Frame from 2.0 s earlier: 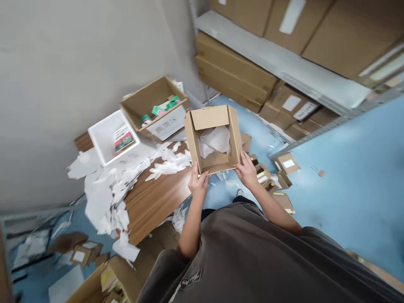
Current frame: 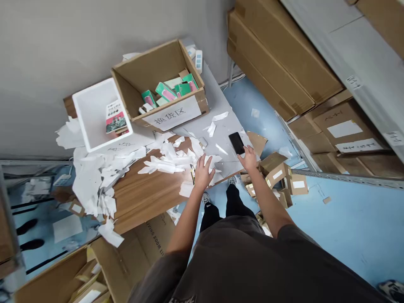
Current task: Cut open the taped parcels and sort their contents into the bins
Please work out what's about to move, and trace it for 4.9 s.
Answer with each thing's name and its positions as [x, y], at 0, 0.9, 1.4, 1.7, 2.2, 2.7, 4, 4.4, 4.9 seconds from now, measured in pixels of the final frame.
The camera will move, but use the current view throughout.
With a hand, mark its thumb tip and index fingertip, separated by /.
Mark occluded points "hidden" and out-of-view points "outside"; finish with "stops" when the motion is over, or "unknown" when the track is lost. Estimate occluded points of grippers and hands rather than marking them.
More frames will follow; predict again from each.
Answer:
small taped cardboard parcel: hidden hidden hidden hidden hidden hidden [114, 247] [112, 246] [69, 298]
left hand: [214, 168]/[212, 157] [224, 157]/[224, 148] [223, 156]/[223, 146] [222, 154]/[222, 145] [200, 168]/[197, 158] [128, 257]/[111, 254] [129, 246]/[118, 252] [131, 246]/[118, 253] [93, 294]/outside
right hand: [239, 155]/[242, 147] [237, 147]/[242, 139] [239, 141]/[243, 134] [241, 138]/[245, 130] [225, 153]/[225, 141] [137, 229]/[124, 218] [120, 246]/[104, 258] [119, 247]/[109, 254] [85, 288]/outside

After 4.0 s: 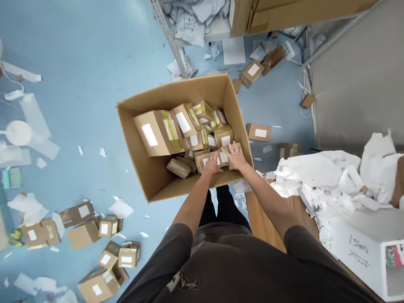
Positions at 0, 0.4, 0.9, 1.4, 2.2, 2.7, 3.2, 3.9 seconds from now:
small taped cardboard parcel: [227, 157] [230, 155] [224, 169] [270, 221] [283, 248] [288, 248] [295, 256] [291, 250]
left hand: [223, 172]/[217, 151] [222, 173]/[217, 152] [212, 179]/[216, 154] [249, 215]/[283, 218] [272, 245]/[292, 238] [268, 251]/[282, 245] [305, 257]/[317, 246] [298, 252]/[307, 238]
right hand: [229, 169]/[222, 148] [229, 169]/[223, 153] [228, 188]/[219, 170] [259, 237]/[279, 228] [274, 254]/[284, 249] [273, 259]/[287, 253] [309, 269]/[312, 261] [303, 261]/[307, 253]

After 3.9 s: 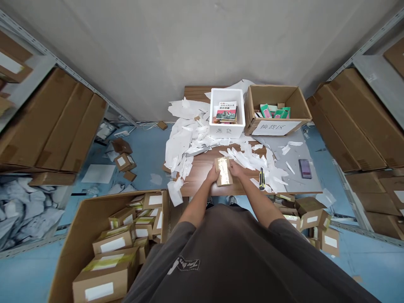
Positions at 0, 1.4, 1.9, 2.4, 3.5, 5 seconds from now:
left hand: [221, 169]/[215, 160] [215, 170]/[209, 161] [218, 185]/[212, 164] [217, 184]/[212, 164] [226, 181]/[217, 165] [223, 184]/[220, 165]
right hand: [229, 165]/[229, 159] [224, 166]/[223, 160] [252, 178]/[253, 169] [260, 178]/[262, 175] unknown

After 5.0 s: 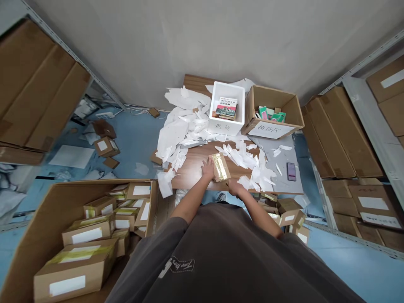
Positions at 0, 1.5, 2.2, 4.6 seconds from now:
yellow and black utility knife: hidden [230, 177] [238, 179] [230, 174]
left hand: [215, 179]/[214, 160] [219, 183]/[222, 171] [220, 176]/[220, 161] [215, 180]/[219, 177]

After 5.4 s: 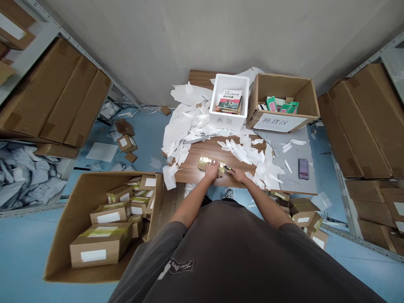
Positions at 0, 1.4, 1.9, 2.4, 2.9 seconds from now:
yellow and black utility knife: [229, 171] [236, 179] [226, 173] [226, 172] [242, 170]
left hand: [217, 176]/[220, 165] [216, 171]/[213, 156] [217, 166]/[215, 157] stops
right hand: [227, 171]/[230, 174] [232, 174]/[232, 180] [227, 177]/[228, 173] [226, 175]/[227, 171] [240, 173]/[241, 173]

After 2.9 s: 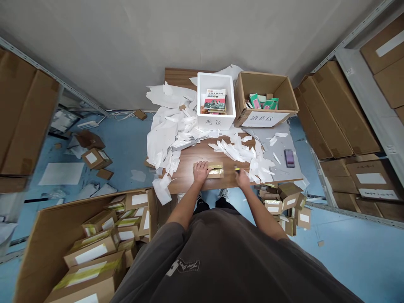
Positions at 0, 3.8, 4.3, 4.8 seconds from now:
yellow and black utility knife: [238, 170] hidden [232, 183] [229, 165]
left hand: [211, 169]/[209, 163] [217, 179]/[209, 158] [217, 180]/[212, 160] [220, 183]/[218, 168]
right hand: [237, 174]/[238, 173] [217, 182]/[218, 177] [229, 186]/[230, 185] [222, 168]/[225, 166]

